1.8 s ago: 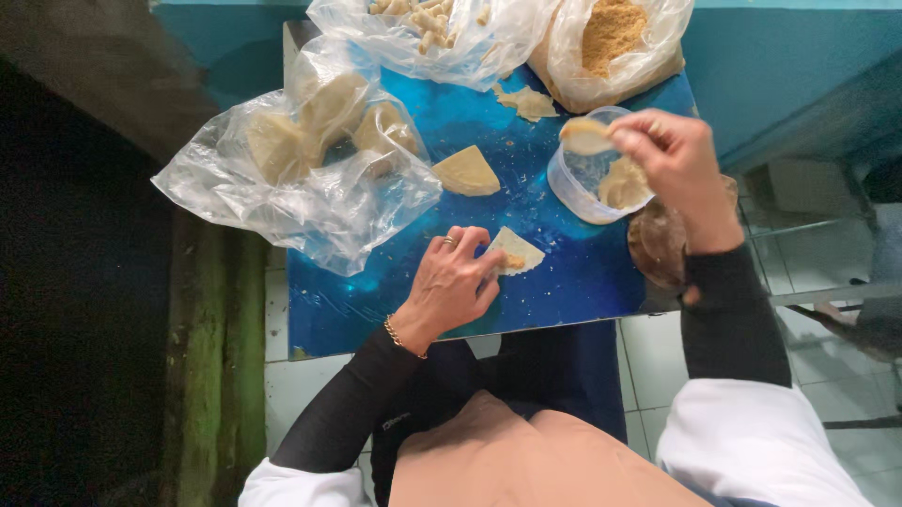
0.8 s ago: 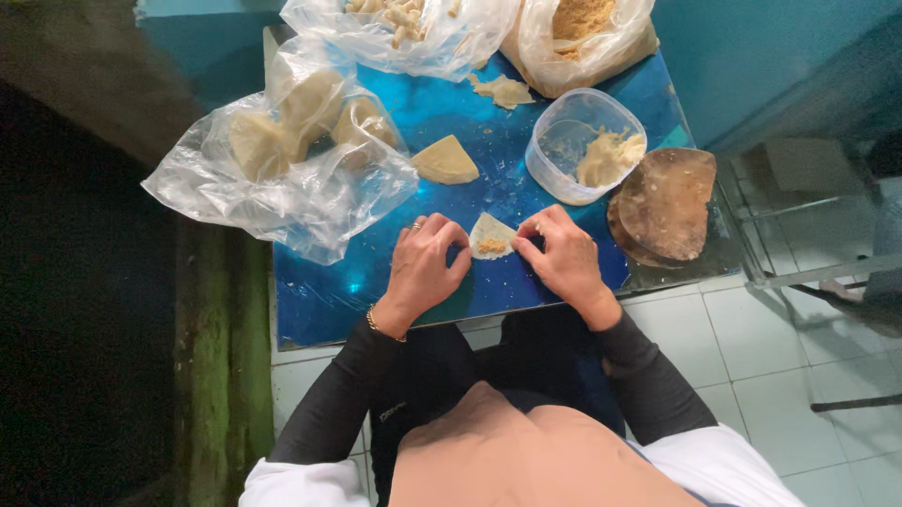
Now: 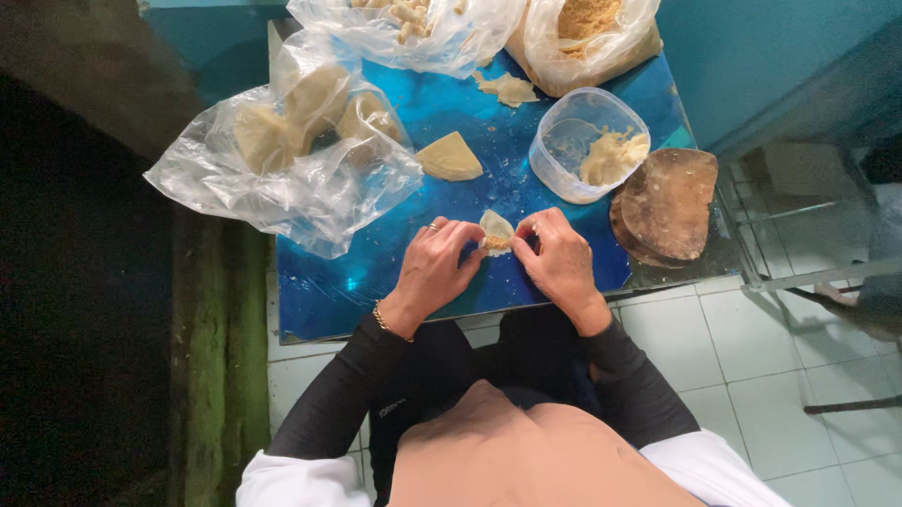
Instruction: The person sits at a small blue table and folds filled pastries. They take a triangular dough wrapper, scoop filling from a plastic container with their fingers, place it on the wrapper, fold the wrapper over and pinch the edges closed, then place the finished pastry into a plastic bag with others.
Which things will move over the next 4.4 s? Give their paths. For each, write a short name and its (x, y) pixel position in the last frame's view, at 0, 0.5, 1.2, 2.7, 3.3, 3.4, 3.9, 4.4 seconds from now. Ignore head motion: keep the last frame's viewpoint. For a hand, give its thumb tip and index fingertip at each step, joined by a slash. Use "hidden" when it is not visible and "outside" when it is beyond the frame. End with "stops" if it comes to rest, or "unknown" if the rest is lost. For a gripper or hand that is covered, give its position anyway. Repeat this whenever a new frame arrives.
triangular dough wrapper: (495, 234) (494, 236) (492, 226) (488, 222) (493, 216) (489, 214) (487, 204) outside
left hand: (480, 251)/(478, 239) (485, 259)/(480, 250) (481, 236)/(481, 234) (480, 232)/(478, 228) (481, 220)/(481, 218) (479, 217)/(481, 214) (484, 202)/(477, 208) (482, 211)/(469, 217)
right hand: (513, 239)/(522, 233) (511, 254)/(511, 236) (499, 242)/(502, 234) (490, 229)/(495, 222) (499, 226)/(495, 211) (498, 222)/(494, 211) (492, 217)/(486, 201) outside

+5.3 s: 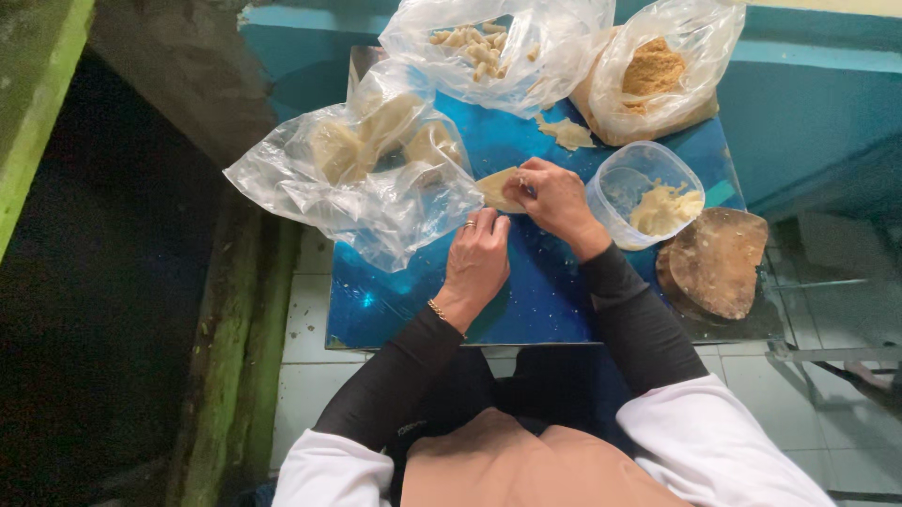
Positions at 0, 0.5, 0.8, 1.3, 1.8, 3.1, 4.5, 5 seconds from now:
triangular dough wrapper: (499, 189) (498, 190) (495, 188) (527, 164) (545, 276) (556, 280) stops
left hand: (499, 239)/(503, 226) (502, 243)/(509, 223) (501, 244)/(507, 209) (499, 245)/(506, 210) (522, 282)/(529, 271) (525, 303)/(534, 293) (523, 306)/(524, 297) (524, 306)/(526, 298)
right hand: (510, 192)/(509, 188) (507, 191)/(508, 186) (511, 191)/(513, 187) (541, 150)/(535, 147) (558, 300)/(550, 285) (647, 251)/(650, 236) (637, 103)/(643, 93) (634, 79)/(631, 75)

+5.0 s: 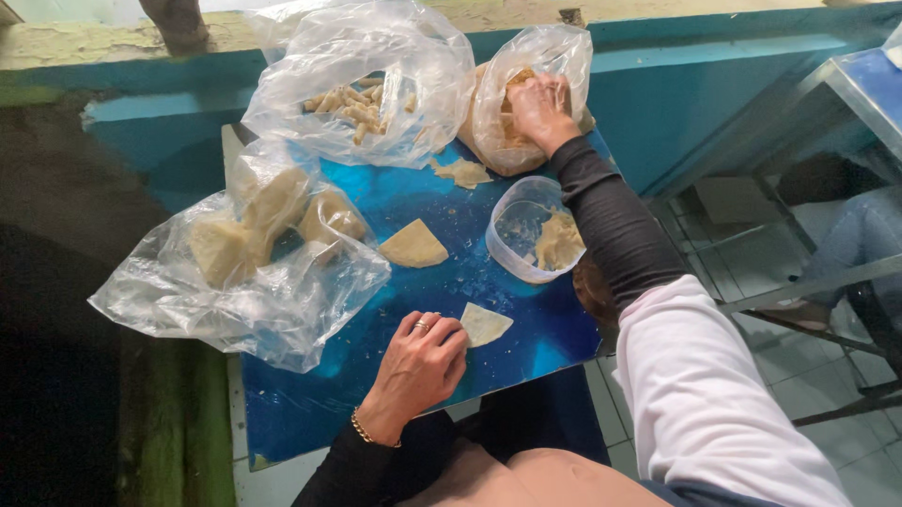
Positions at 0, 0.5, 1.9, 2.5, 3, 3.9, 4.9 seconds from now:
small plastic spoon: hidden (527, 121) (522, 175) (487, 307) (495, 291) hidden hidden
left hand: (460, 352)/(459, 344) (458, 347)/(457, 339) (442, 324)/(446, 311) (463, 348)/(480, 317) (464, 347)/(471, 323) (460, 336)/(443, 330) (469, 332)/(462, 324)
right hand: (516, 103)/(513, 99) (552, 106)/(548, 106) (547, 168)/(548, 165) (509, 299)/(498, 293) (516, 284)/(513, 277) (501, 310)/(507, 303) (488, 336)/(488, 314)

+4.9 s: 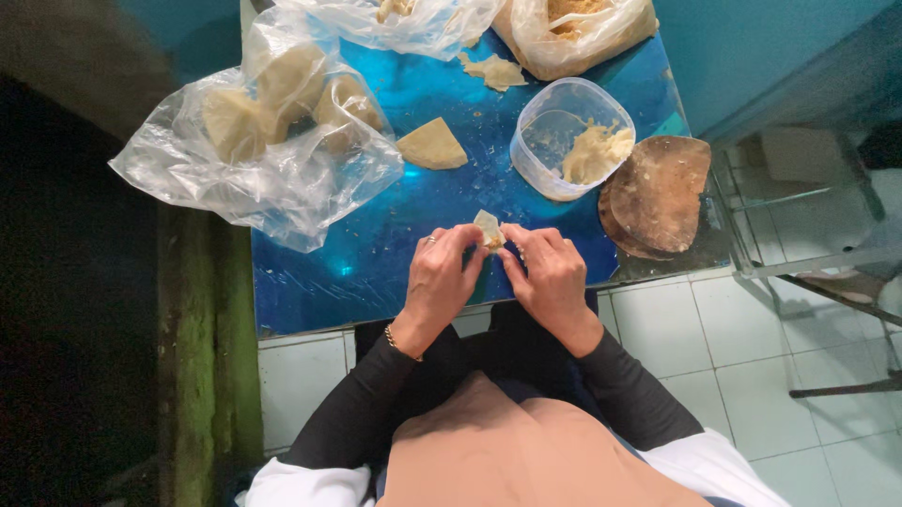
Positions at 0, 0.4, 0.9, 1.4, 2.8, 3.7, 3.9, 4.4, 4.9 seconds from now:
triangular dough wrapper: (489, 232) (491, 234) (486, 233) (486, 225) (489, 227) (491, 213) (494, 207) hidden hidden
left hand: (484, 248)/(478, 238) (481, 253)/(478, 243) (482, 256)/(480, 250) (480, 236)/(479, 229) (487, 244)/(481, 238) (486, 232)/(486, 213) (485, 209)/(480, 204) (475, 192)/(468, 196) (451, 196)/(444, 199)
right hand: (503, 254)/(506, 230) (508, 251)/(512, 231) (498, 256)/(504, 246) (498, 240)/(498, 232) (496, 230)/(498, 226) (505, 227)/(497, 207) (495, 227)/(492, 195) outside (446, 148)/(446, 141)

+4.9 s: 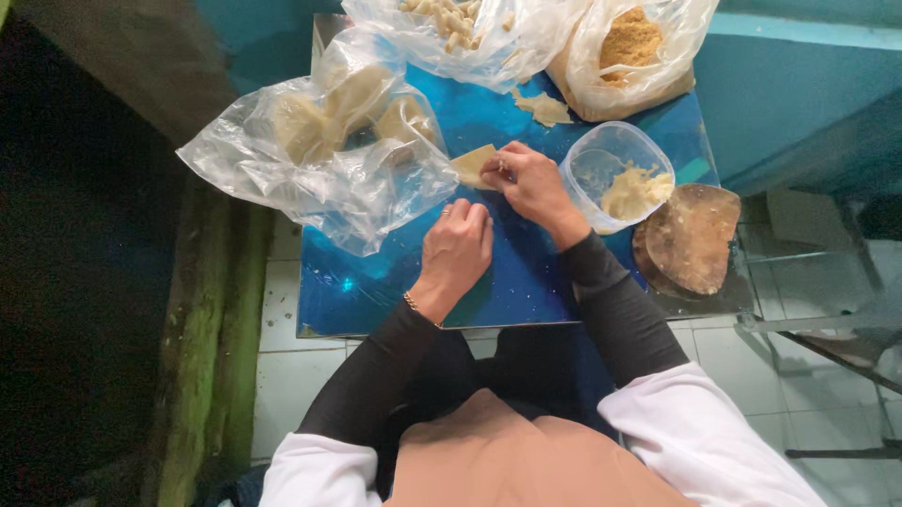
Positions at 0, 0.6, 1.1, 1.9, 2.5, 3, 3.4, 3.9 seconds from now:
triangular dough wrapper: (475, 166) (472, 166) (531, 196) (535, 270) (536, 271) (535, 272) (535, 279) (533, 282)
left hand: (488, 220)/(481, 222) (471, 217)/(470, 180) (469, 213)/(469, 179) (506, 281)/(513, 272) (505, 284)/(513, 274) (506, 290)/(512, 278) (509, 296)/(509, 288) (512, 301)/(506, 295)
right hand: (486, 175)/(486, 168) (491, 157)/(494, 158) (552, 192)/(549, 187) (616, 231)/(615, 225) (593, 270)/(570, 243) (568, 272)/(541, 243) (629, 221)/(617, 198) (628, 60)/(631, 61)

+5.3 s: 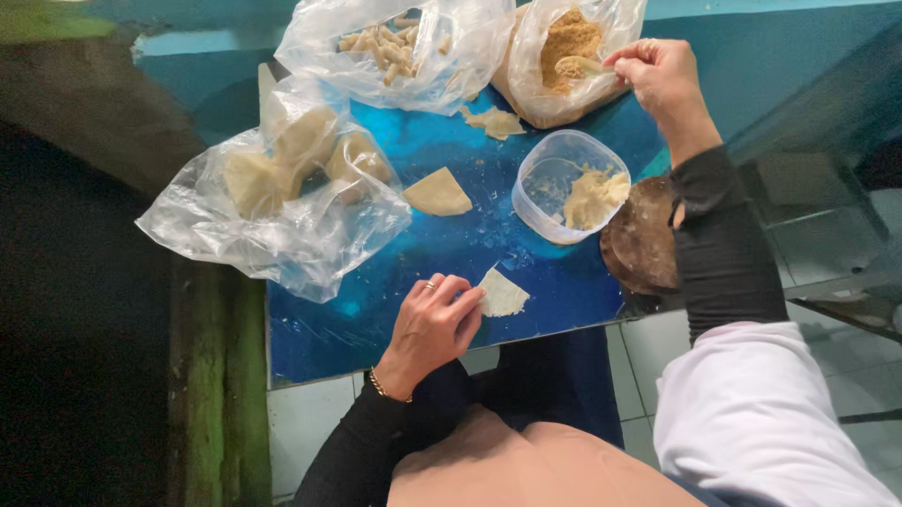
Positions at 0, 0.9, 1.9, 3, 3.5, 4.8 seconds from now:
small plastic spoon: (582, 66) (511, 277) hidden hidden hidden hidden
left hand: (475, 309)/(477, 297) (484, 318)/(500, 289) (485, 318)/(491, 291) (483, 307)/(476, 282) (476, 295)/(470, 294) (480, 319)/(488, 307)
right hand: (619, 63)/(608, 61) (538, 270)/(527, 263) (561, 54)/(573, 48) (516, 303)/(518, 282) (520, 306)/(509, 287) (507, 319)/(502, 295)

